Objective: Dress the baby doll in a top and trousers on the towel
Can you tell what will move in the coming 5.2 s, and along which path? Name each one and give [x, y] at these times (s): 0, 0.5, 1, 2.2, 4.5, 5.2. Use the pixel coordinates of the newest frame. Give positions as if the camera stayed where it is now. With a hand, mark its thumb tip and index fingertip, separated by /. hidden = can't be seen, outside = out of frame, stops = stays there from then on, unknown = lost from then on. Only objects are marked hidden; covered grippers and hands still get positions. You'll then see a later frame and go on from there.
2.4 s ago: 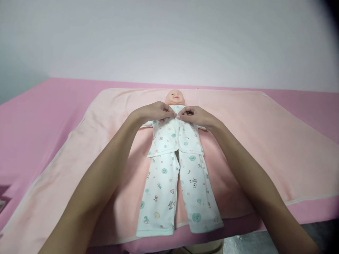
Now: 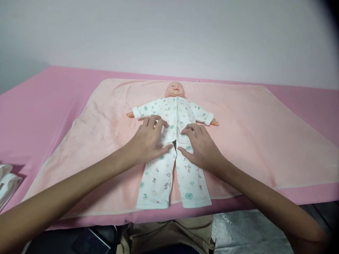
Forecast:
white patterned baby top: [174, 117] [189, 156] [105, 214] stops
white patterned baby trousers: [172, 173] [172, 173] [175, 163] [178, 209] hidden hidden
left hand: [172, 142]/[169, 128] [128, 117]/[126, 122] unknown
right hand: [180, 142]/[179, 133] [226, 128]/[228, 133] [181, 113]/[188, 108] [196, 201]/[198, 166] unknown

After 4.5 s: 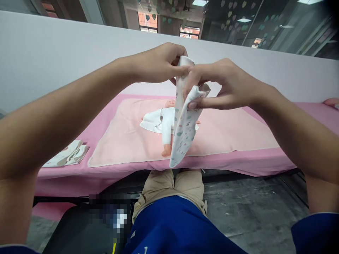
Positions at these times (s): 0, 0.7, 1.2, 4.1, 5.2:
baby doll with white cloth body: [168, 121] [168, 121] [168, 121] [173, 124] [175, 124]
white patterned baby top: [154, 121] [154, 121] [154, 121] [154, 123] [162, 124]
white patterned baby trousers: [185, 116] [189, 99] [191, 104] [79, 134] [79, 134]
left hand: [190, 76]/[185, 74] [190, 69]/[195, 59] [197, 73]/[197, 65] [96, 102]/[87, 106] [152, 109]/[154, 112]
right hand: [188, 107]/[189, 98] [191, 33]/[206, 54] [190, 44]/[205, 61] [159, 111]/[162, 112] [169, 110]/[171, 107]

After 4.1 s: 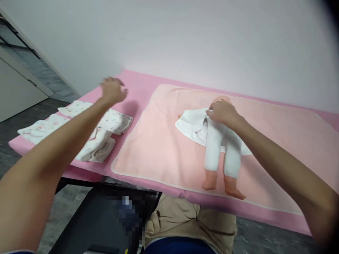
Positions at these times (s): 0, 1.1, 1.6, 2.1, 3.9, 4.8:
baby doll with white cloth body: [222, 135] [228, 133] [226, 132] [217, 136] [237, 129] [328, 148]
white patterned baby top: [197, 127] [203, 130] [207, 127] [237, 142] [188, 128] [188, 128]
left hand: [133, 84]/[123, 86] [196, 105]/[197, 108] [203, 103]/[194, 95] [241, 127]/[242, 122] unknown
right hand: [208, 112]/[211, 113] [221, 112]/[227, 108] [213, 112]/[214, 106] [243, 127]/[241, 123] [270, 119]/[276, 123] outside

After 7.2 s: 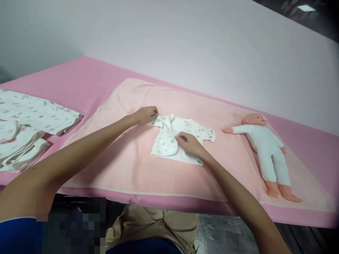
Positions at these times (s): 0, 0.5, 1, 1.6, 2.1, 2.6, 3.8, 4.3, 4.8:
white patterned baby top: [178, 139] [177, 143] [175, 144] [183, 126] [189, 100] [194, 78] [188, 101] [177, 144] [187, 127]
left hand: [157, 116]/[157, 115] [173, 122]/[173, 116] [173, 119]/[171, 118] [187, 107]/[185, 104] [186, 45]/[154, 64] unknown
right hand: [175, 138]/[178, 144] [195, 127]/[197, 123] [195, 123]/[195, 125] [217, 119]/[216, 121] [293, 100]/[283, 106] outside/[303, 94] [302, 94]/[269, 108] [280, 128]/[266, 156] [238, 162]/[217, 155]

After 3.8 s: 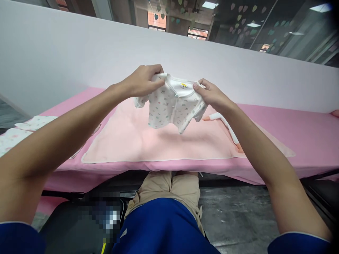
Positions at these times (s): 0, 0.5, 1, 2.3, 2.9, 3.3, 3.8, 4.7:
white patterned baby top: [172, 103] [170, 136] [173, 118] [173, 149] [172, 138] [171, 134] [169, 127] [170, 136]
left hand: [165, 82]/[162, 82] [167, 98]/[159, 99] [168, 107]/[162, 111] [185, 116]/[176, 125] [186, 108]/[177, 112] [176, 105]/[172, 105] [184, 103]/[181, 101] [189, 114]/[185, 110]
right hand: [191, 82]/[195, 90] [189, 94]/[199, 109] [182, 110]/[181, 116] [180, 128]/[173, 126] [174, 137]/[186, 114] [188, 148]/[185, 132] [175, 134]/[179, 121] [166, 140]/[169, 114]

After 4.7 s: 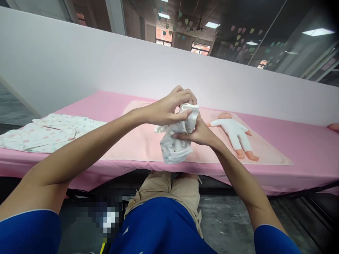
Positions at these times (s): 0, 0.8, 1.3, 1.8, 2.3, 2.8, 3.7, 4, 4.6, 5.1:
white patterned baby top: [177, 135] [175, 142] [176, 141] [190, 126] [187, 119] [181, 121] [181, 129] [181, 131] [178, 138] [186, 136]
left hand: [194, 116]/[191, 113] [187, 116]/[188, 115] [189, 122]/[192, 119] [192, 138]/[189, 127] [185, 150]/[184, 127] [180, 135]/[175, 124] [186, 121]/[179, 115] [176, 111]/[176, 109] [185, 114]/[184, 111] [190, 121]/[186, 115]
right hand: [174, 138]/[176, 116] [170, 154]/[168, 141] [174, 131]/[180, 116] [187, 116]/[195, 107] [182, 101]/[191, 100] [180, 98]/[189, 100] [177, 111]/[184, 95] [179, 107]/[197, 97] [184, 107]/[192, 110] [187, 115]/[193, 121]

